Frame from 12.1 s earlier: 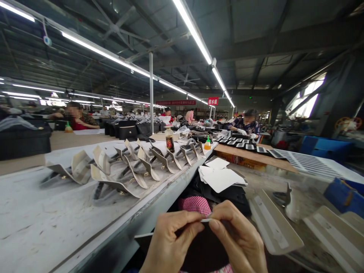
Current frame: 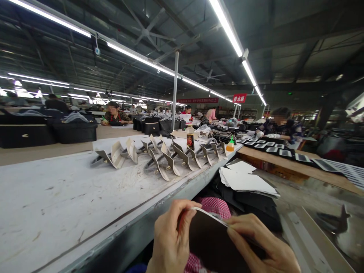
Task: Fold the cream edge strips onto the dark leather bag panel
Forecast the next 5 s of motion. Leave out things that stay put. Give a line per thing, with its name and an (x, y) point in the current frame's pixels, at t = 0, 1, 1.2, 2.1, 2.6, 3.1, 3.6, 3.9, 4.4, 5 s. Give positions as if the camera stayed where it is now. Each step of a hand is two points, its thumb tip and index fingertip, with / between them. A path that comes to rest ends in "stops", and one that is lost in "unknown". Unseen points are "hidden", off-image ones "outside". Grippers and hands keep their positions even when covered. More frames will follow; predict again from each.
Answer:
dark leather bag panel with cream lining: (213, 244) (220, 256) (221, 254) (219, 241) (222, 237) (220, 236) (213, 213) (203, 208) (229, 236) (236, 238)

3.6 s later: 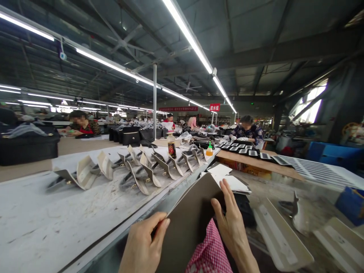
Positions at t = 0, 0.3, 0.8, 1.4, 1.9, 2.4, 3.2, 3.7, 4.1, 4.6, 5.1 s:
dark leather bag panel with cream lining: (191, 220) (179, 217) (202, 241) (208, 241) (211, 244) (204, 245) (187, 225) (197, 220) (204, 223) (204, 223) (209, 220)
left hand: (167, 216)/(168, 229) (158, 213)/(164, 214) (169, 240)/(176, 249) (175, 247)/(191, 236) (176, 253)/(196, 246) (173, 241)/(186, 236) (160, 221)/(168, 214) (164, 230)/(175, 219) (174, 237)/(183, 222) (177, 235)/(190, 221) (176, 219)/(188, 210)
right hand: (214, 196)/(219, 180) (208, 249)/(201, 243) (224, 209)/(220, 211) (227, 209)/(227, 209) (227, 209)/(236, 216) (229, 208)/(237, 216) (212, 219)/(218, 198) (212, 219)/(210, 209) (216, 217)/(214, 211) (215, 217)/(215, 213) (220, 217)/(221, 209)

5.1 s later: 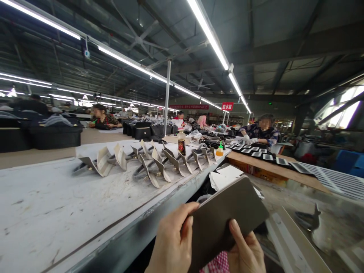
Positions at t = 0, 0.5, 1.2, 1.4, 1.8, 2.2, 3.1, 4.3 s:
dark leather bag panel with cream lining: (222, 220) (226, 221) (223, 221) (221, 222) (211, 229) (213, 246) (217, 250) (226, 255)
left hand: (188, 214)/(200, 207) (198, 218)/(205, 209) (202, 214)/(205, 215) (201, 215)/(204, 218) (187, 215)/(192, 220) (192, 231)/(199, 230) (191, 239)/(205, 235) (211, 237)/(216, 233)
right hand: (233, 219)/(233, 211) (234, 221)/(233, 215) (230, 222)/(228, 217) (229, 221)/(226, 216) (242, 217)/(235, 215) (237, 217)/(232, 224) (229, 215)/(233, 229) (236, 222)/(241, 243)

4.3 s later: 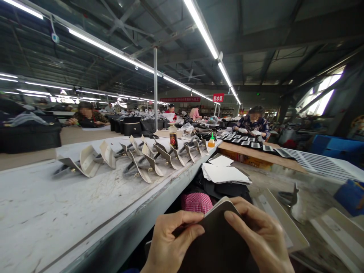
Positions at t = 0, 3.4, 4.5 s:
dark leather bag panel with cream lining: (215, 241) (207, 248) (211, 243)
left hand: (201, 225)/(206, 222) (194, 229)/(203, 235) (177, 221)/(176, 238)
right hand: (224, 209)/(230, 228) (208, 221)/(209, 224) (241, 212)/(240, 220)

